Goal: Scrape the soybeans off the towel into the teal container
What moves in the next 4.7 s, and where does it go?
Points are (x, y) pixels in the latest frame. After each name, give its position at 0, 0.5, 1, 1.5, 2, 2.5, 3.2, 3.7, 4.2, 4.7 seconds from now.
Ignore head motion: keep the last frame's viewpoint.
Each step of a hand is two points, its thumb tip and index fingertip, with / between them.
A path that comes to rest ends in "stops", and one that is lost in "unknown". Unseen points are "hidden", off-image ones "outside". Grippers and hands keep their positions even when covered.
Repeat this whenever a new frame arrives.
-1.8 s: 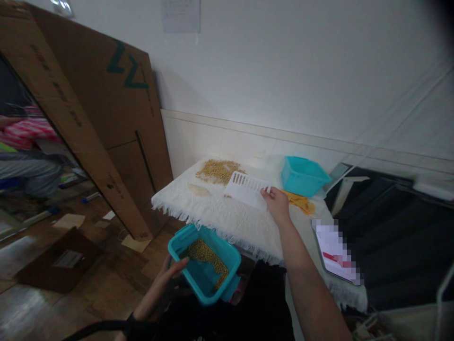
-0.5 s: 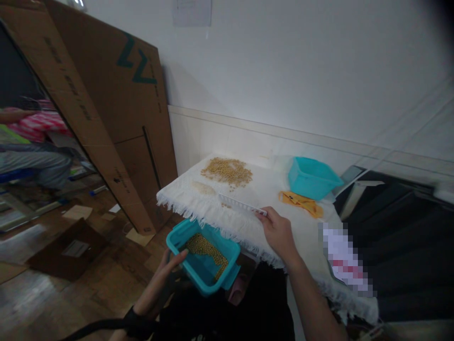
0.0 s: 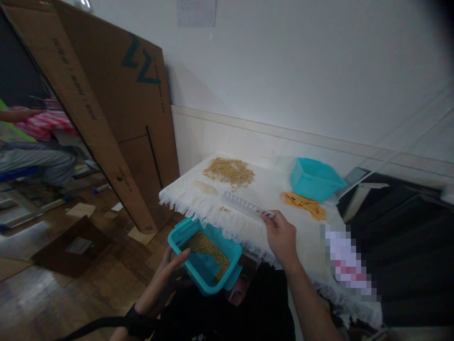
white slotted plastic scraper: (247, 207) (242, 211) (236, 222) (252, 186) (250, 187) (248, 190) (246, 193) (244, 199) (243, 211) (237, 228)
right hand: (263, 214)/(261, 215) (259, 218)/(255, 219) (257, 224)/(254, 226) (266, 190)/(271, 197) (265, 191)/(268, 198) (261, 193)/(266, 200) (261, 194)/(265, 200) (258, 196)/(263, 203) (261, 213)/(257, 215) (259, 236)/(251, 234)

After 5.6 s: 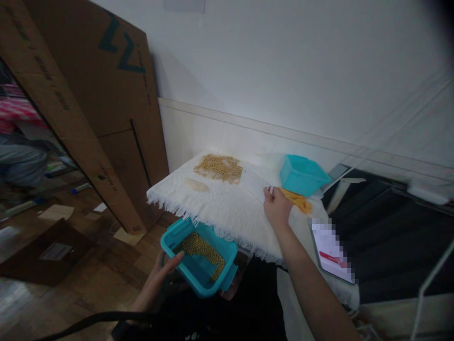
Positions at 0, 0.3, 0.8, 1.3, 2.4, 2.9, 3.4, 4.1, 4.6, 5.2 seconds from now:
white slotted plastic scraper: (255, 184) (251, 183) (249, 182) (248, 184) (246, 184) (245, 184) (245, 185) (243, 187) (244, 186) (242, 190)
right hand: (266, 190)/(266, 196) (262, 191)/(263, 198) (261, 190)/(263, 197) (261, 190)/(263, 197) (260, 190)/(264, 198) (259, 191)/(263, 198) (259, 190)/(263, 198) (259, 192)/(264, 201) (260, 190)/(263, 197) (256, 192)/(262, 200)

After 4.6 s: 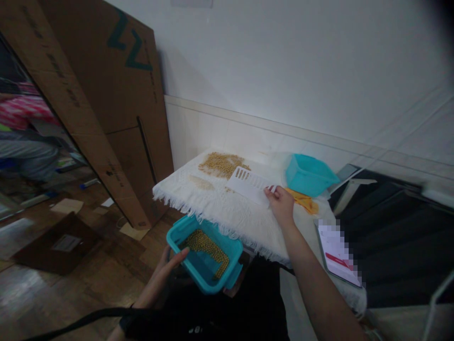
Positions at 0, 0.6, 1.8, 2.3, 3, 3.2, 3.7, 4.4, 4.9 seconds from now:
white slotted plastic scraper: (250, 185) (247, 188) (232, 226) (252, 185) (247, 178) (247, 179) (246, 181) (245, 181) (249, 180)
right hand: (266, 189)/(269, 196) (262, 190)/(268, 199) (261, 234)/(246, 228) (267, 193)/(267, 199) (260, 182)/(263, 190) stops

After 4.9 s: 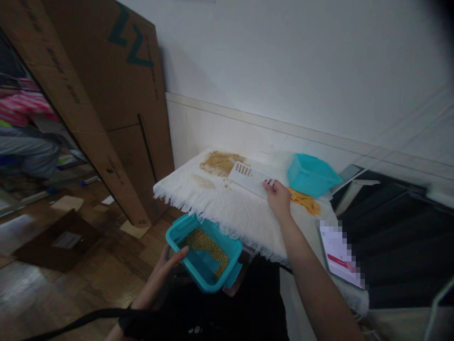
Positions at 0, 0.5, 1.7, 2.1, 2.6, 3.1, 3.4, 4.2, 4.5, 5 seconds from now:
white slotted plastic scraper: (250, 179) (246, 183) (242, 186) (243, 198) (247, 204) (249, 207) (250, 208) (246, 232) (246, 208) (247, 212)
right hand: (263, 183)/(266, 191) (261, 185)/(264, 192) (256, 189)/(262, 197) (259, 200)/(257, 200) (265, 208)/(261, 206) (269, 213)/(265, 212) (269, 215)/(265, 214) (265, 235)/(257, 233) (264, 219)/(260, 217) (267, 219)/(263, 218)

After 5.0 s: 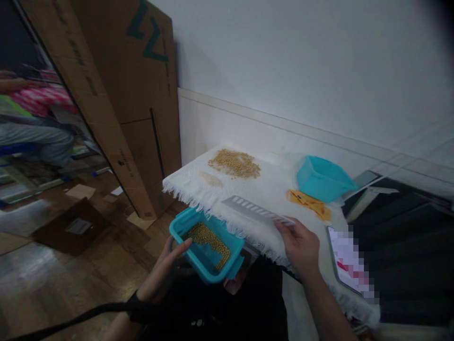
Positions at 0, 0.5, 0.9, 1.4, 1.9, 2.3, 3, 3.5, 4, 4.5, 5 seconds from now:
white slotted plastic scraper: (255, 211) (247, 177) (261, 177) (276, 175) (272, 177) (270, 176) (262, 175) (271, 182) (265, 185) (267, 187) (268, 189)
right hand: (277, 220)/(272, 218) (261, 180)/(259, 178) (275, 180)/(274, 179) (292, 180)/(290, 182) (283, 180)/(281, 183) (283, 179)/(282, 182) (277, 180)/(277, 185) (286, 185)/(284, 189) (280, 191)/(277, 196) (284, 192)/(281, 198) (286, 192)/(285, 202)

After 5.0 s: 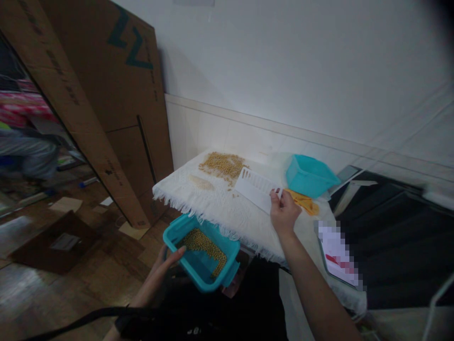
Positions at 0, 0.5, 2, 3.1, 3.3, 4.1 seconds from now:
white slotted plastic scraper: (257, 189) (256, 188) (256, 193) (250, 189) stops
right hand: (273, 192)/(274, 201) (273, 191)/(274, 199) (276, 190)/(278, 199) (267, 188)/(269, 194) (268, 188)/(268, 193) (262, 190)/(264, 195)

